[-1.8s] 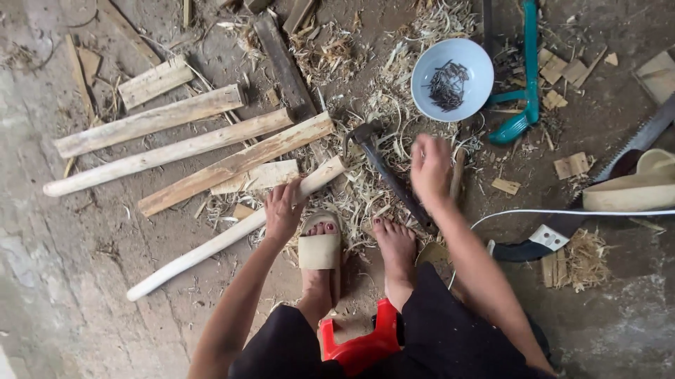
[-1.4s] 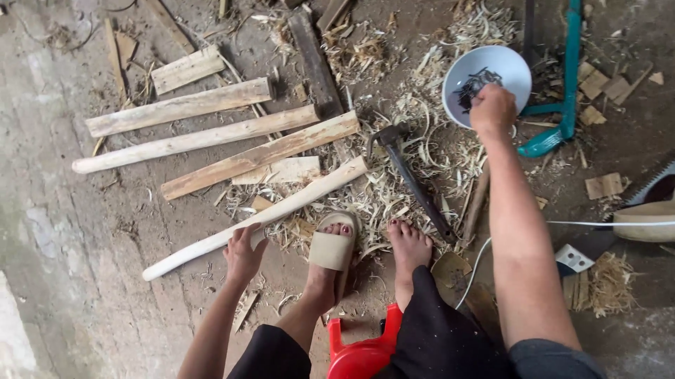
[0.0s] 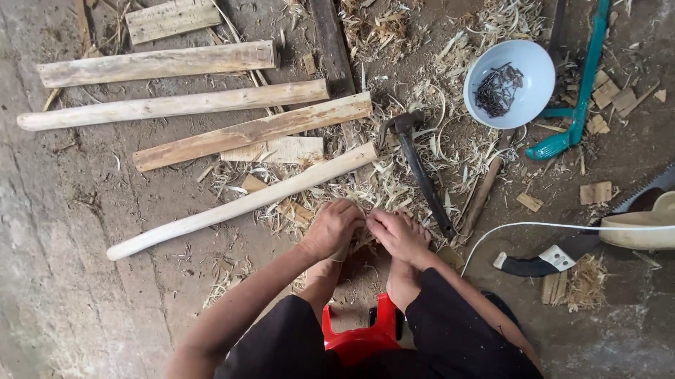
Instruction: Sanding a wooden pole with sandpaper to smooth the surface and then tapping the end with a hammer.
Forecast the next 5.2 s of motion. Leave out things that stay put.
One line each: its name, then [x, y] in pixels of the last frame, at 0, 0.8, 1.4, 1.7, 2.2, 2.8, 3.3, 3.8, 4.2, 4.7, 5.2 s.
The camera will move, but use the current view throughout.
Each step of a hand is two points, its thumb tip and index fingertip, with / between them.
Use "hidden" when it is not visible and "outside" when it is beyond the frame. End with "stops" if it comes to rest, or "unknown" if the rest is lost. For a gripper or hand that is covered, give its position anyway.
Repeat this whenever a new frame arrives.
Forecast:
claw hammer: [420, 174] [420, 174] [420, 174] [420, 174] [420, 174] [420, 174] [420, 174] [420, 174] [419, 167] [408, 194] [403, 199]
left hand: [362, 223]/[359, 219] [328, 189]/[323, 189] [325, 183]/[325, 181] [351, 170]/[349, 168] [360, 164]/[358, 163] stops
right hand: [369, 221]/[372, 231] [373, 167]/[365, 152] [369, 168]/[364, 156] [370, 168]/[369, 154] [369, 168]/[368, 154] [370, 169]/[368, 154] [371, 169]/[368, 153] [410, 172]/[419, 156] [411, 182]/[424, 173] [398, 206]/[404, 213] [393, 217]/[400, 214]

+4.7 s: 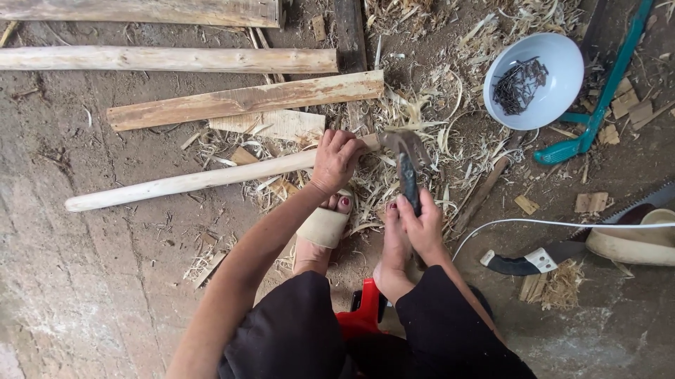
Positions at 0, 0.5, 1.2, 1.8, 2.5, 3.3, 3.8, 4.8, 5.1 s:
left hand: [361, 149]/[362, 148] [364, 149]/[362, 149] [363, 146]/[362, 144] [363, 148]/[362, 147] [361, 150]/[359, 137] [354, 158]/[351, 138] stops

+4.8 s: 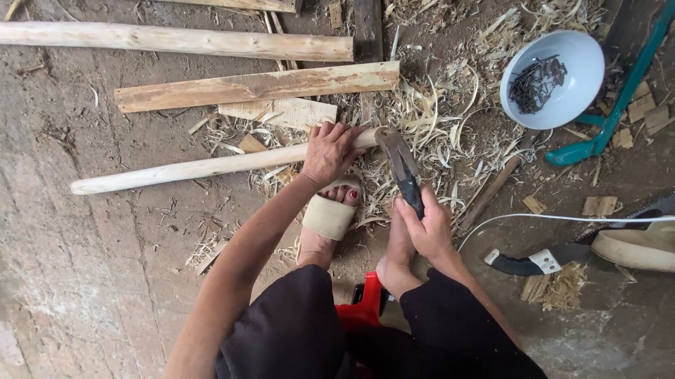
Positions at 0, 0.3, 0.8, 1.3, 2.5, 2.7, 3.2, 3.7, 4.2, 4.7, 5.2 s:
pale smooth wooden pole: [230, 164] [231, 166] [237, 171] [243, 173] [244, 169] [257, 168] [257, 163] [256, 169] [256, 183] stops
claw hammer: [407, 183] [406, 186] [435, 174] [448, 172] [443, 171] [444, 170] [444, 172] [442, 170] [438, 167] stops
left hand: [363, 153]/[360, 131] [362, 152]/[360, 131] [363, 159]/[360, 136] [346, 163]/[346, 139] [343, 154]/[347, 133] [360, 152]/[365, 133] [347, 152]/[353, 125] [322, 175]/[326, 144] [328, 227]/[331, 207] [320, 230]/[313, 201] [246, 228]/[234, 226]
right hand: [396, 203]/[406, 200] [397, 202]/[407, 200] [423, 189]/[426, 197] [435, 179]/[443, 182] [431, 180]/[440, 183] stops

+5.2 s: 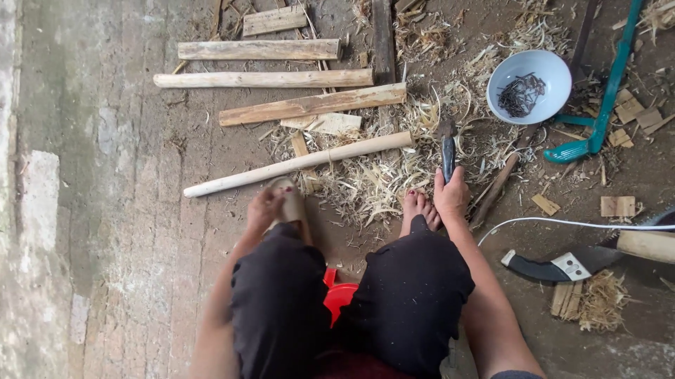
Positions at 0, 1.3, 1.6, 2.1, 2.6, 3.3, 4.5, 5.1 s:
claw hammer: [448, 157] [437, 159] [441, 161] [440, 157] [439, 160] [444, 162] [409, 144] [410, 146]
left hand: [287, 198]/[279, 198] [306, 176]/[307, 160] [309, 176]/[317, 159] [299, 183]/[297, 165] [345, 160]/[351, 149] [381, 174]/[394, 171] [372, 148]/[370, 129] [369, 146]/[368, 125]
right hand: [436, 170]/[450, 175] [426, 170]/[443, 165] [431, 170]/[445, 167] [431, 171]/[446, 169] [429, 170]/[444, 167] [430, 170]/[441, 173] [399, 154]/[411, 157] [399, 156]/[412, 158]

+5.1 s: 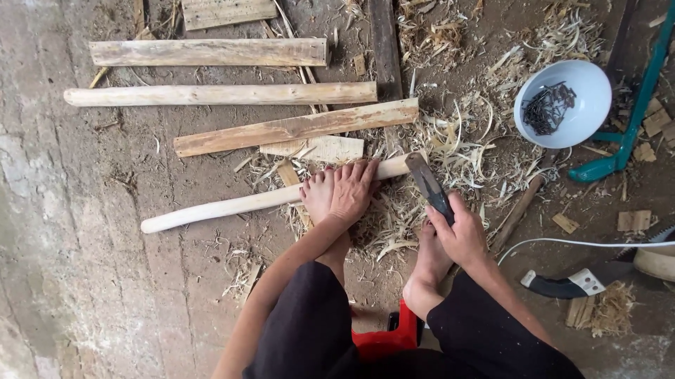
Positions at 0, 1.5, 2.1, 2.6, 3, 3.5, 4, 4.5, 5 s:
claw hammer: [436, 196] [452, 200] [456, 208] [452, 189] [453, 191] [442, 194] [453, 192] [452, 196] [424, 204]
left hand: [377, 185]/[374, 160] [376, 185]/[376, 163] [374, 179]/[375, 162] [376, 180]/[376, 163] [377, 180]/[376, 163] [377, 181]/[376, 163] [376, 181]/[376, 163] [376, 194]/[378, 186] [372, 198]/[379, 184]
right hand: [425, 211]/[438, 209] [440, 211]/[450, 214] [449, 216]/[451, 226] [438, 202]/[445, 209] [439, 200]/[448, 206] [430, 204]/[441, 211] [444, 200]/[449, 214] [445, 207]/[447, 217] [415, 217]/[420, 215]

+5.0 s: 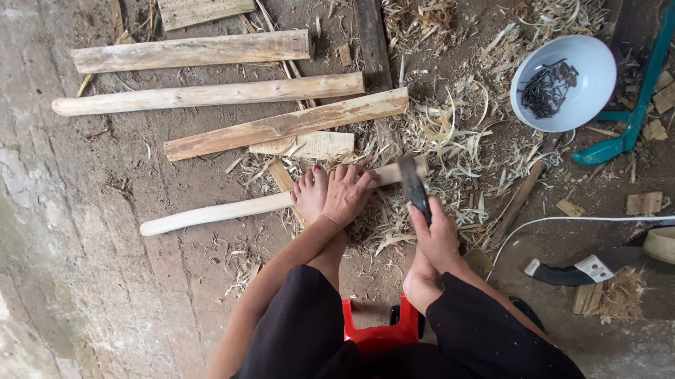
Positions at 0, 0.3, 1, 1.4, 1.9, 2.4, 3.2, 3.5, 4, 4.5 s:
claw hammer: [418, 196] [407, 200] [448, 182] [451, 184] [453, 184] [458, 188] [450, 192] [446, 192] [457, 189] [450, 191]
left hand: [366, 191]/[372, 177] [366, 190]/[369, 176] [367, 192]/[370, 176] [371, 191]/[371, 176] [370, 191]/[370, 176] [398, 204]/[405, 167] [400, 203]/[410, 165] [400, 204]/[410, 166] [398, 203]/[403, 166] [391, 201]/[398, 166]
right hand: [408, 210]/[414, 208] [401, 218]/[409, 212] [440, 195]/[440, 209] [448, 199]/[445, 209] [452, 199]/[445, 203] [455, 205]/[450, 210] [449, 208]/[445, 212] [447, 205]/[443, 214] [451, 203]/[446, 213] [444, 205]/[443, 218]

